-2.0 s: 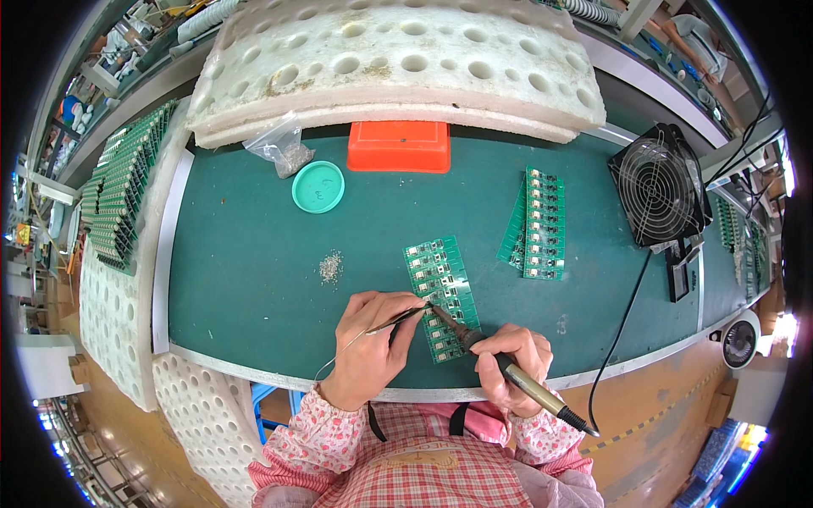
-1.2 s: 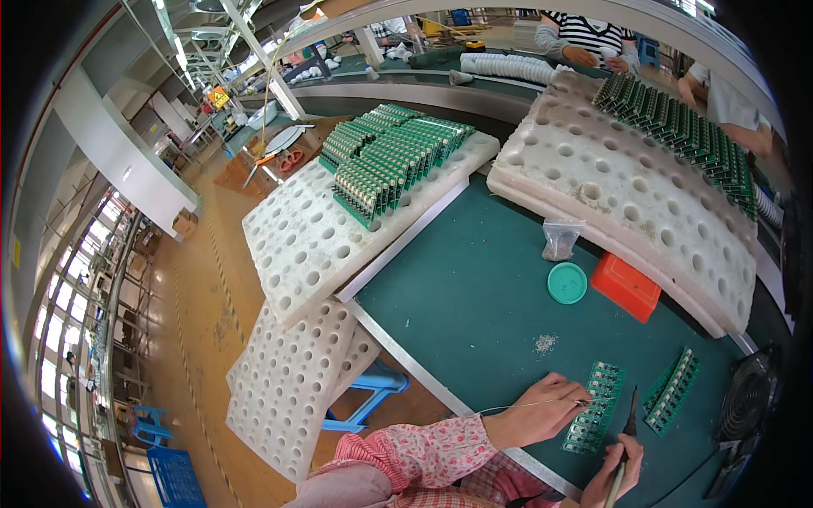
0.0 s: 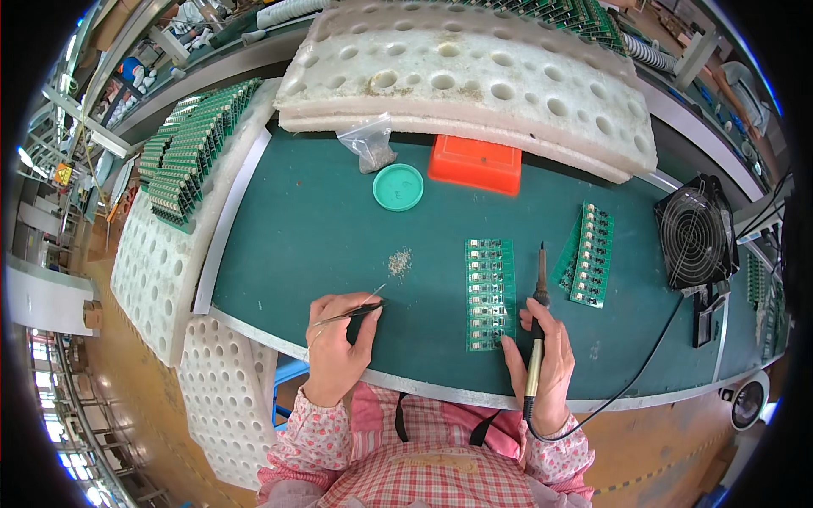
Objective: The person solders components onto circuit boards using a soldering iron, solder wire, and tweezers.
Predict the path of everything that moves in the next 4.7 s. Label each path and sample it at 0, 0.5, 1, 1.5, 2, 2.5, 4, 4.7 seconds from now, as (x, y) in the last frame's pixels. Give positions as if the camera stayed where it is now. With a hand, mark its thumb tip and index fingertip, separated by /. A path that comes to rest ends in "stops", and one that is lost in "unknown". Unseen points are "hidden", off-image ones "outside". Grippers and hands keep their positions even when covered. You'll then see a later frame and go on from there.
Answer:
soldering iron: (539, 330) (538, 329) (539, 328) (539, 331) (544, 342) (542, 342) (547, 381) (539, 373)
black tweezers: (351, 314) (345, 310) (348, 310) (351, 315) (433, 322) (436, 323) stops
thin solder wire: (338, 319) (332, 315) (334, 315) (337, 319) (406, 325) stops
left hand: (374, 312)/(374, 302) (369, 308)/(371, 301) (372, 308)/(372, 301) (376, 312)/(380, 304) (453, 322)/(458, 315) (453, 321)/(462, 313) stops
right hand: (506, 339)/(534, 301) (506, 340)/(532, 302) (508, 339)/(533, 303) (510, 339)/(535, 304) (515, 339)/(538, 312) (514, 340)/(536, 314) (534, 386)/(540, 371) (516, 364)/(520, 359)

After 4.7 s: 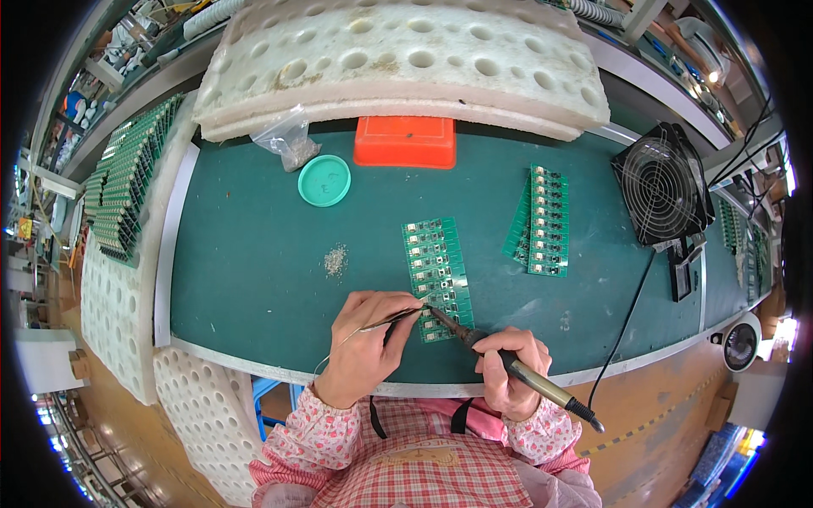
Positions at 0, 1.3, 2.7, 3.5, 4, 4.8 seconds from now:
black tweezers: (393, 319) (352, 308) (310, 299) (386, 309) stops
thin solder wire: (360, 330) (320, 320) (291, 310) (354, 322) stops
left hand: (409, 315)/(416, 303) (369, 309)/(370, 297) (333, 295)/(335, 287) (406, 303)/(412, 293) stops
right hand: (479, 351)/(483, 345) (498, 350)/(502, 343) (501, 349)/(504, 342) (487, 351)/(495, 340) (489, 354)/(496, 342) (491, 366)/(500, 350)

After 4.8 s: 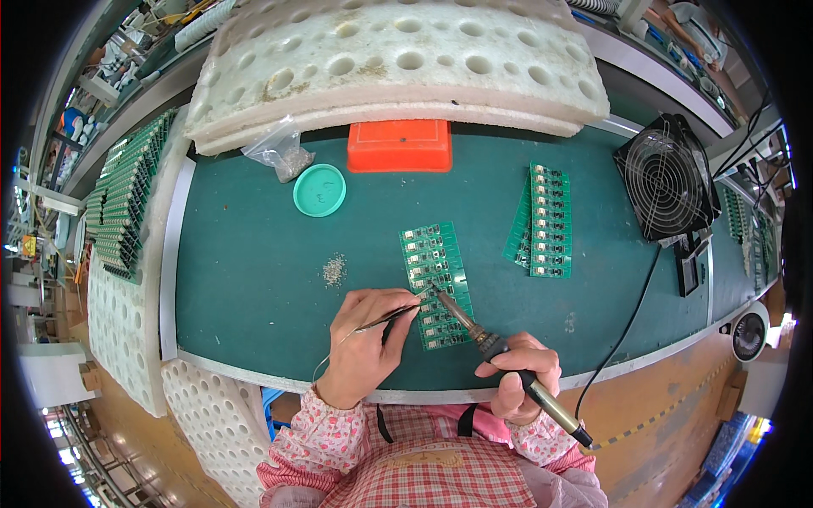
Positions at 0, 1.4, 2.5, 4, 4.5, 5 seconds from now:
soldering iron: (511, 363) (516, 364) (503, 358) (494, 323) (472, 314) (465, 308)
black tweezers: (390, 316) (394, 315) (398, 310) (294, 306) (319, 305) (315, 333)
thin solder wire: (357, 329) (358, 329) (362, 325) (276, 322) (301, 340) (301, 353)
pile of tiny components: (334, 271) (334, 271) (334, 271) (334, 271) (339, 266) (351, 281)
left hand: (410, 311)/(413, 299) (412, 311)/(415, 299) (413, 309)/(419, 298) (322, 299)/(320, 287) (346, 307)/(344, 297) (343, 326)/(339, 314)
right hand: (493, 373)/(502, 356) (485, 354)/(491, 346) (478, 355)/(483, 347) (471, 335)/(479, 310) (448, 341)/(457, 289) (441, 340)/(453, 287)

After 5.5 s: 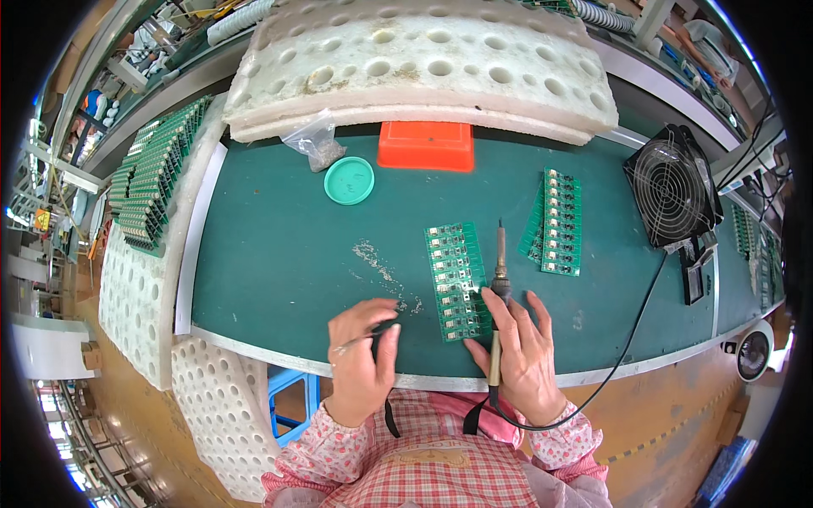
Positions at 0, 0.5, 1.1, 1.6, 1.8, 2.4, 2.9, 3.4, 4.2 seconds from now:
soldering iron: (498, 314) (499, 310) (517, 303) (516, 302) (516, 302) (552, 345) (545, 348) (543, 348) (551, 364)
black tweezers: (371, 334) (391, 342) (372, 305) (373, 308) (373, 307) (423, 330) (427, 333) stops
thin solder wire: (347, 344) (368, 352) (353, 314) (355, 315) (354, 315) (400, 342) (404, 343) stops
left hand: (393, 328)/(393, 316) (402, 338)/(404, 324) (394, 303)/(398, 295) (397, 305)/(397, 298) (397, 304)/(399, 298) (450, 329)/(452, 320) stops
right hand: (472, 340)/(487, 290) (471, 341)/(488, 288) (482, 334)/(510, 277) (480, 335)/(508, 277) (482, 335)/(510, 279) (515, 354)/(542, 322) (512, 355)/(538, 326) (510, 356)/(536, 328) (532, 362)/(537, 346)

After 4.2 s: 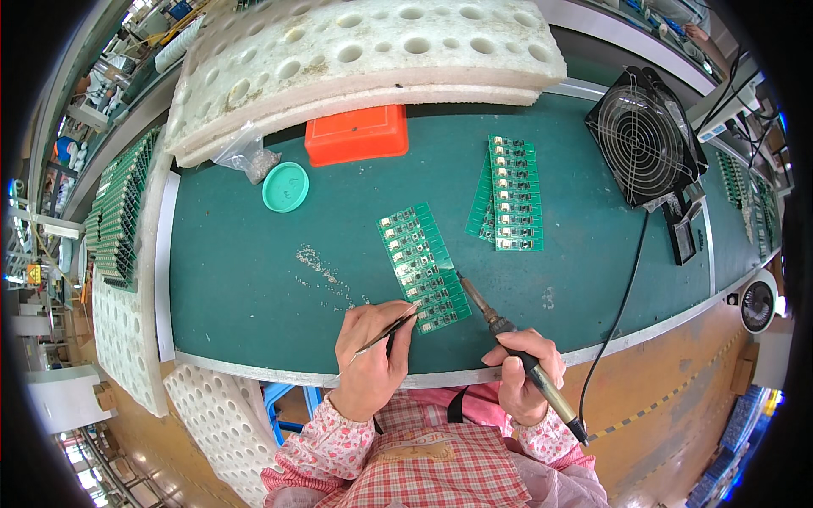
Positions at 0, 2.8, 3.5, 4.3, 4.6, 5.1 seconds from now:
right hand: (497, 352)/(502, 334) (517, 365)/(511, 349) (514, 366)/(509, 351) (512, 371)/(503, 358) (507, 373)/(500, 360) (482, 352)/(481, 348)

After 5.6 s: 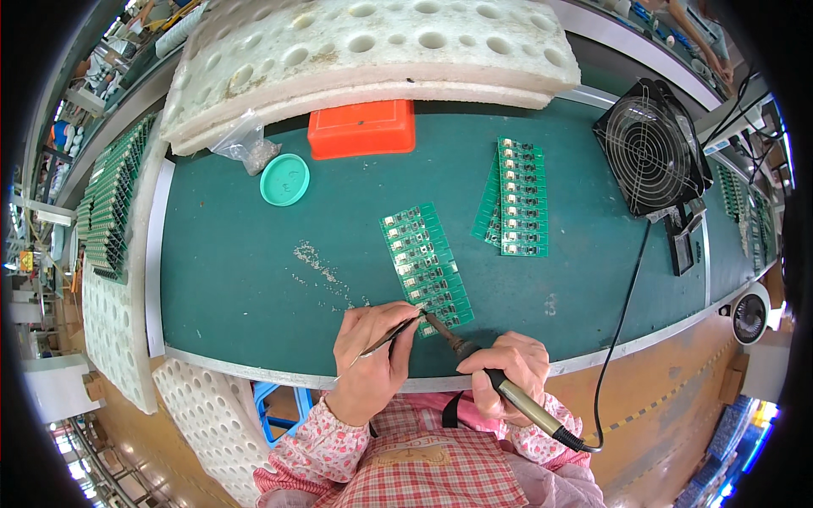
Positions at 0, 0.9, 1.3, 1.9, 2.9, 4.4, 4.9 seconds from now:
soldering iron: (493, 376) (514, 358) (453, 369) (477, 321) (467, 322) (485, 326) (494, 343)
black tweezers: (391, 334) (387, 328) (386, 379) (322, 328) (333, 334) (376, 325) (379, 330)
thin solder wire: (365, 351) (363, 339) (359, 389) (301, 339) (314, 345) (346, 340) (349, 345)
left hand: (408, 324)/(415, 308) (410, 323)/(408, 313) (399, 373)/(412, 363) (344, 329)/(343, 323) (355, 326)/(353, 317) (394, 321)/(400, 312) (398, 319)/(405, 310)
right hand: (469, 369)/(470, 365) (493, 354)/(494, 347) (443, 380)/(423, 366) (455, 334)/(455, 300) (442, 344)/(443, 306) (455, 340)/(468, 305) (465, 350)/(478, 329)

